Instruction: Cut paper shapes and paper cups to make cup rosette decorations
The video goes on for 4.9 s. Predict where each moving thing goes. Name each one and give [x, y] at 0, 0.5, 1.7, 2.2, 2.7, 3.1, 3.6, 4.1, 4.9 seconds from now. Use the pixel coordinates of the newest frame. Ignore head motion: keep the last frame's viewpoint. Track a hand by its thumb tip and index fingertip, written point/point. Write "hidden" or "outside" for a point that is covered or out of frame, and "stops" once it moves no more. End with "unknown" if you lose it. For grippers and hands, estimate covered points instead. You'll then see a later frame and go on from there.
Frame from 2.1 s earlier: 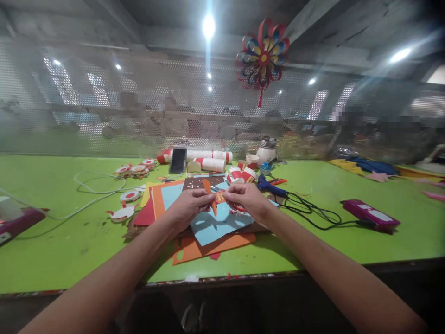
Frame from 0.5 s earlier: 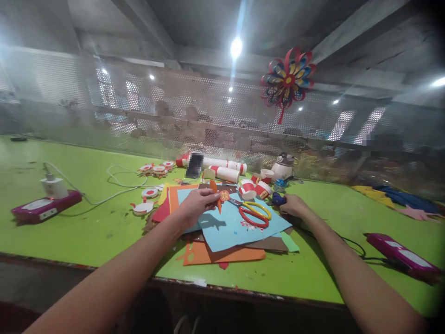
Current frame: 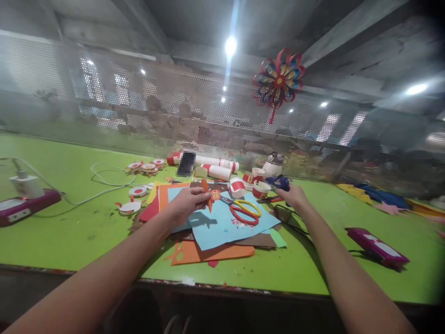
dark blue hot glue gun: [280, 184] [252, 192] [246, 193] [246, 193] [245, 194] [245, 194] [245, 195] [249, 193] [251, 207]
right hand: [275, 188]/[277, 190] [254, 198]/[251, 207] [246, 201]/[250, 209] [246, 201]/[251, 209] [246, 203]/[252, 211] [246, 202]/[252, 210] [246, 204]/[252, 212] [250, 200]/[254, 208] [257, 212]/[249, 200]

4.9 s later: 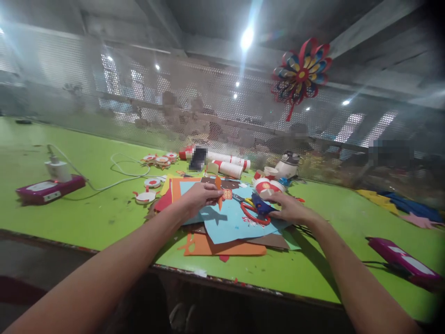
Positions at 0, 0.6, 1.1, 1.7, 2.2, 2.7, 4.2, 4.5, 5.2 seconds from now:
orange paper propeller strip: [220, 193] [228, 220] [251, 204] [236, 215] [235, 215] [235, 216] [235, 216] [234, 215] [234, 210]
small orange patterned paper piece: [227, 194] [237, 217] [234, 213] [239, 215] hidden hidden [237, 213] [237, 212] [237, 209]
dark blue hot glue gun: [262, 206] [268, 208] [278, 211] stops
left hand: [227, 193]/[221, 198] [235, 215]/[233, 218] [235, 210]/[232, 215] [235, 211]/[233, 213] [237, 211]/[233, 211] stops
right hand: [269, 212]/[261, 199] [229, 197]/[231, 201] [252, 185]/[255, 189] [238, 194]/[243, 200] [237, 196]/[241, 202] stops

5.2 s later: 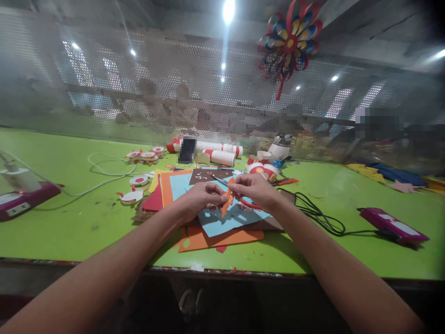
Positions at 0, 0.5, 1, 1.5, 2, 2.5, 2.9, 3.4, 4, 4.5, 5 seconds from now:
orange paper propeller strip: [227, 199] [227, 200] [227, 200] [221, 186] [222, 185] [222, 186] [223, 188] [225, 189] [226, 191] stops
left hand: [230, 201]/[224, 199] [230, 200]/[223, 199] [228, 201]/[223, 198] [225, 191]/[218, 189] [225, 190]/[215, 190] [225, 191]/[216, 190] [225, 192]/[218, 190] [227, 194]/[221, 193] [228, 196]/[223, 194] [230, 199]/[224, 191] [230, 200]/[224, 191]
right hand: [229, 186]/[234, 193] [229, 186]/[235, 194] [229, 182]/[233, 192] [221, 196]/[226, 199] [218, 200]/[225, 205] [218, 201]/[225, 206] [222, 192]/[226, 195] [223, 190]/[225, 194] stops

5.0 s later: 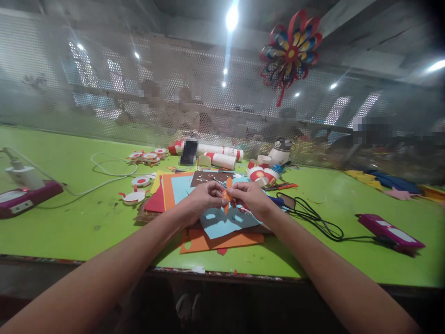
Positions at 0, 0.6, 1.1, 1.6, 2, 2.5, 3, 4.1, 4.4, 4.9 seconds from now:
orange paper propeller strip: [227, 196] [227, 194] [226, 192] [226, 192] [226, 192] [222, 198] [223, 197] [208, 213] stops
small orange patterned paper piece: [225, 197] hidden hidden [223, 193] hidden hidden hidden hidden [208, 212] [211, 212]
left hand: [232, 203]/[226, 194] [230, 203]/[225, 196] [230, 201]/[223, 202] [230, 199]/[223, 200] [226, 194]/[225, 195] [228, 194]/[222, 198] [228, 194]/[222, 197] [211, 200]/[209, 205] [202, 206]/[200, 205] [203, 214]/[207, 210]
right hand: [226, 191]/[229, 198] [224, 193]/[229, 198] [224, 194]/[228, 199] [224, 192]/[227, 197] [224, 191]/[228, 196] [223, 199]/[226, 199] [227, 192]/[231, 202] [238, 183]/[239, 191] [237, 184]/[238, 192] [233, 187]/[235, 194]

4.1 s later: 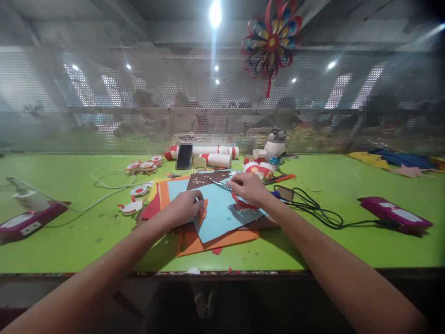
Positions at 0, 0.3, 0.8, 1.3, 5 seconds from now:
light blue and black pen-like tool: [275, 161] [275, 161] [275, 161] [275, 161] [280, 151]
left hand: [204, 202]/[203, 207] [196, 208]/[195, 207] [197, 216]/[202, 212] [202, 214]/[205, 212] [199, 208]/[204, 203]
right hand: [229, 182]/[231, 190] [229, 183]/[230, 191] [225, 187]/[228, 194] [226, 187]/[229, 193] [285, 143]/[286, 143]

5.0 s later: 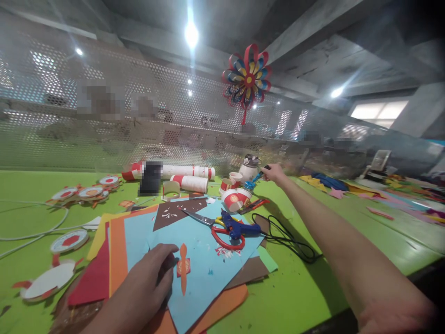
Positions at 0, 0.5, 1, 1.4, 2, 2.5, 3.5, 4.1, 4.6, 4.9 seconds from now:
left hand: [172, 266]/[179, 254] [167, 268]/[179, 249] [169, 266]/[179, 250] [170, 267]/[179, 247] [169, 267]/[178, 245] [169, 267]/[179, 245] [168, 267]/[178, 247] [170, 266]/[179, 247] [170, 268]/[180, 254] [171, 267]/[180, 255]
right hand: [259, 170]/[260, 169] [260, 171]/[261, 170] [261, 175]/[261, 174] [257, 178]/[257, 177] [257, 177]/[257, 175] [261, 176]/[261, 174] [266, 178]/[268, 176] [260, 177]/[260, 174] [258, 178]/[258, 175] [262, 176]/[263, 175]

